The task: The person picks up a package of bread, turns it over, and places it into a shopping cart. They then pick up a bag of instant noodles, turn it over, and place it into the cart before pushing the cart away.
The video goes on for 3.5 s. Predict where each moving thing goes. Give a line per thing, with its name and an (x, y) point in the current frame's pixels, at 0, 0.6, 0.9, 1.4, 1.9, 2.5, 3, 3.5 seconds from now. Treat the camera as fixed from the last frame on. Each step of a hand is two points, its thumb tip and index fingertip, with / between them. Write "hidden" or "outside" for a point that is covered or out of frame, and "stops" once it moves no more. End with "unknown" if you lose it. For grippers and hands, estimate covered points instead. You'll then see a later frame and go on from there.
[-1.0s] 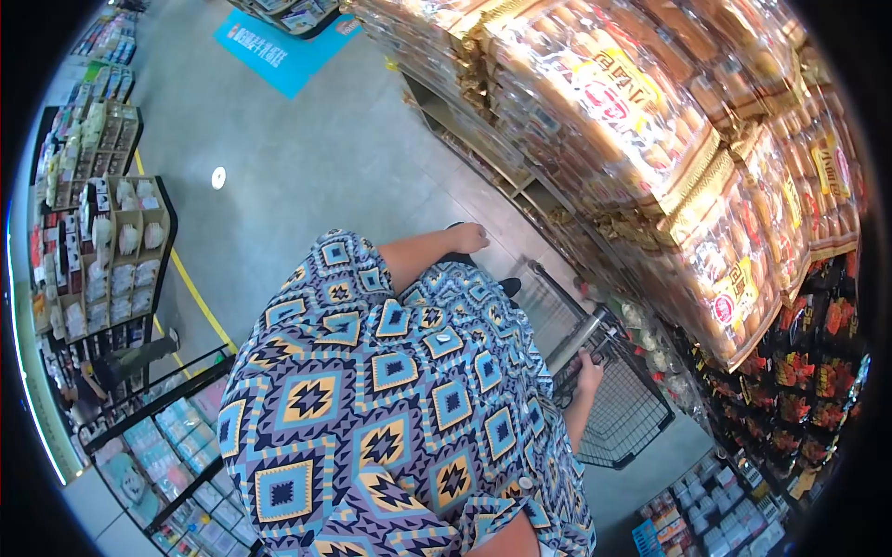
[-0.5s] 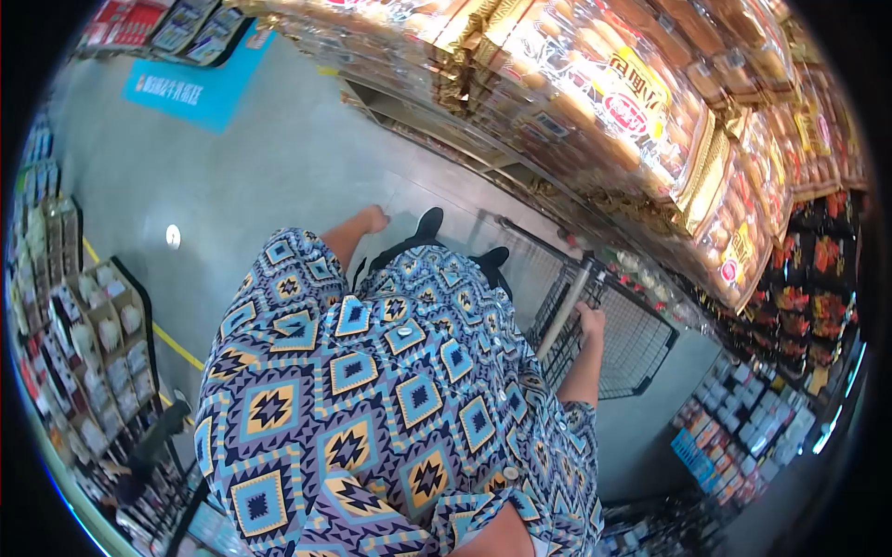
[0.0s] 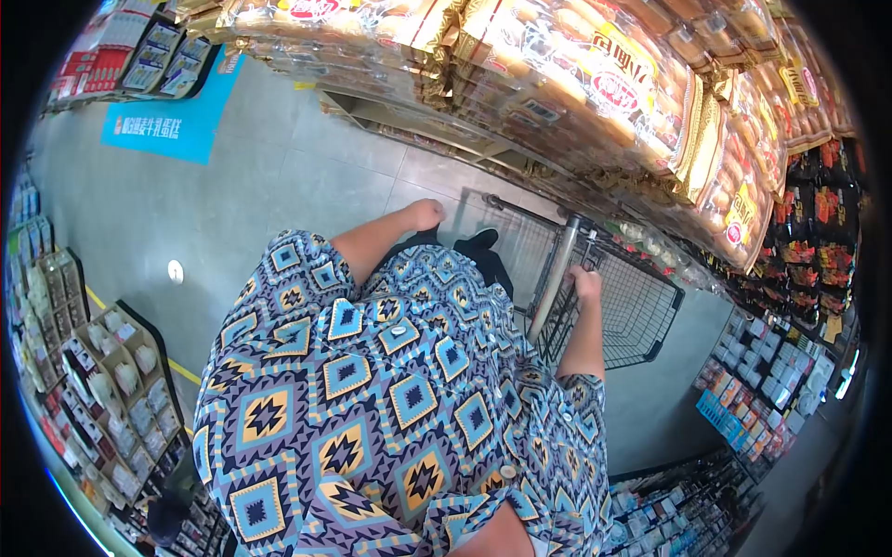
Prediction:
black wire shopping cart: (610, 297) (601, 304) (607, 304) (600, 301) (589, 282) (586, 279) (586, 271) (594, 271)
left hand: (446, 215)/(436, 216) (385, 233)/(374, 234) (423, 234)/(420, 232) (409, 226)/(401, 229) (375, 201)/(371, 203) (344, 188)/(343, 190) (374, 181)/(372, 182) (406, 172)/(403, 174)
right hand: (571, 268)/(572, 270) (556, 269)/(563, 270) (552, 276)/(557, 270) (536, 267)/(544, 264) (532, 240)/(554, 239) (514, 240)/(528, 235) (500, 223)/(514, 222) (518, 222)/(524, 222)

